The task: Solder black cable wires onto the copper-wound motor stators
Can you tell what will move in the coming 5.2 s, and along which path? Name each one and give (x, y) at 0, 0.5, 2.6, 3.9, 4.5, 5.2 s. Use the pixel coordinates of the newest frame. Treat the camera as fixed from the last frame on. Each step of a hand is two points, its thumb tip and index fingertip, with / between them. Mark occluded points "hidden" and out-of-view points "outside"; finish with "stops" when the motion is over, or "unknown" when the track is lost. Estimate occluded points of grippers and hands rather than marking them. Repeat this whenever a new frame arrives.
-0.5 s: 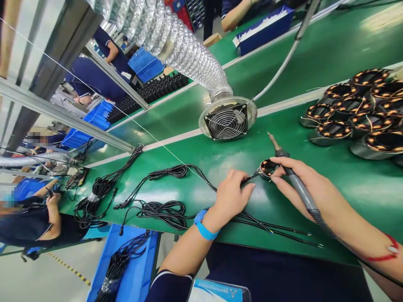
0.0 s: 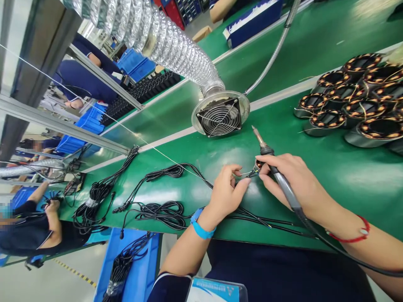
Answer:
soldering iron: (278, 174) (281, 172) (320, 202) (298, 169) (273, 171) (277, 172)
coiled black cable with two ends: (171, 171) (172, 171) (183, 168) stops
left hand: (244, 177)/(244, 174) (253, 175)/(253, 179) (245, 172)/(250, 177) (246, 172)/(249, 175) (253, 169)/(246, 173) (256, 168)/(245, 173)
right hand: (263, 171)/(254, 159) (263, 173)/(256, 158) (296, 194)/(294, 193) (277, 163)/(262, 149) (260, 168)/(250, 152) (261, 171)/(252, 154)

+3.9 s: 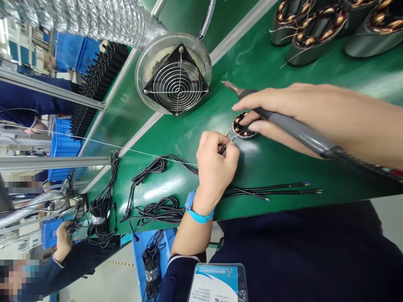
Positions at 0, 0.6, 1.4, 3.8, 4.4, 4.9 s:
soldering iron: (283, 122) (256, 133) (259, 135) (243, 104) (256, 127) (280, 94)
copper-wound motor stator: (246, 126) (242, 130) (244, 133) (194, 127) stops
coiled black cable with two ends: (156, 165) (152, 166) (148, 169) (153, 183) (147, 179) (151, 172)
left hand: (226, 145)/(229, 149) (231, 141)/(227, 147) (234, 138)/(225, 147) unknown
right hand: (254, 124)/(233, 111) (241, 135)/(223, 119) (241, 139)/(224, 122) (238, 126)/(225, 119) (237, 129)/(222, 123) (259, 102)/(254, 93)

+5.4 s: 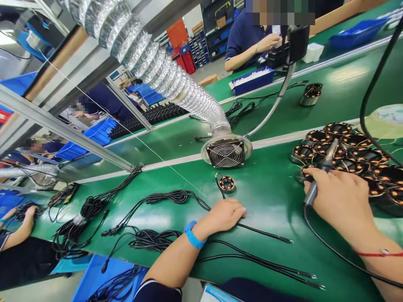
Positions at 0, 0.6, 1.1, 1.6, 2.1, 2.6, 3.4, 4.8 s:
soldering iron: (317, 180) (270, 215) (272, 211) (272, 207) (276, 204) (273, 207) (314, 214) (285, 214)
copper-wound motor stator: (309, 177) (254, 205) (257, 205) (258, 203) (262, 202) (260, 205) (271, 204) (258, 205)
coiled black cable with two ends: (176, 197) (173, 199) (175, 199) (179, 196) (179, 197) (181, 197) (188, 200) (174, 200)
left hand: (244, 209)/(243, 221) (225, 184)/(231, 193) (238, 201)/(236, 205) (244, 207)/(240, 209) (249, 208)/(250, 210) (246, 208)/(247, 213) (259, 216)/(247, 211) (253, 209)/(249, 210)
right hand: (302, 181)/(300, 177) (265, 211)/(254, 205) (257, 212)/(252, 197) (257, 210)/(253, 194) (258, 207)/(257, 192) (260, 211)/(253, 196) (281, 205)/(283, 186) (262, 209)/(261, 190)

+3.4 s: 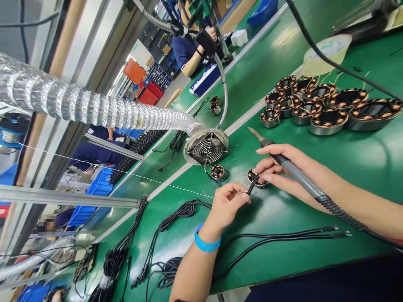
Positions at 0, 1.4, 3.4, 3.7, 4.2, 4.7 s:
soldering iron: (291, 169) (272, 181) (303, 185) (281, 183) (278, 187) (264, 181)
copper-wound motor stator: (258, 177) (251, 184) (254, 180) stops
left hand: (253, 194)/(245, 194) (251, 189)/(247, 192) (242, 185)/(243, 189) stops
right hand: (262, 174)/(258, 156) (254, 186)/(246, 169) (287, 191)/(288, 182) (274, 189)/(263, 171) (263, 189)/(248, 174) (249, 185)/(238, 172)

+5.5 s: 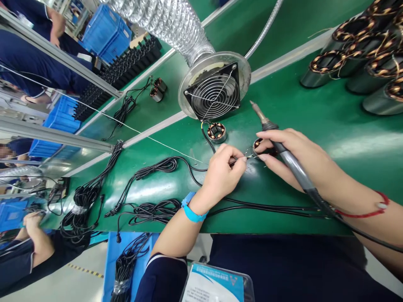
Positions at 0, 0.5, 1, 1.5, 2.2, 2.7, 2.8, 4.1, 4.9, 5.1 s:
soldering iron: (286, 157) (320, 167) (327, 182) (325, 172) (322, 157) (292, 158) (296, 154) (289, 155) (318, 159) (336, 171)
left hand: (243, 158)/(241, 163) (244, 158)/(242, 162) (244, 158)/(242, 162) (244, 157)/(242, 162) (244, 156)/(242, 160) (244, 156)/(243, 160) (246, 156)/(243, 160) (248, 157)/(246, 160) (252, 158)/(249, 161) (252, 157)/(250, 160)
right hand: (260, 153)/(253, 137) (287, 163)/(282, 145) (301, 177)/(294, 175) unknown

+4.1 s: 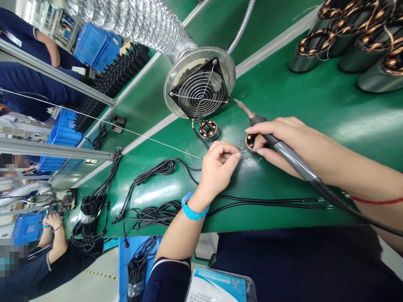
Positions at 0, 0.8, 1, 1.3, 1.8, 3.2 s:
soldering iron: (280, 147) (308, 148) (328, 158) (326, 175) (323, 176) (273, 138)
left hand: (241, 153)/(239, 156) (245, 153)/(242, 156) (245, 152)/(243, 155) (245, 150)/(243, 154) (246, 150)/(244, 154) (251, 155)/(240, 154)
right hand: (258, 146)/(244, 133) (271, 143)/(263, 119) (295, 159)/(295, 146) (301, 174)/(298, 172) (294, 175)/(294, 174) (256, 146)/(242, 125)

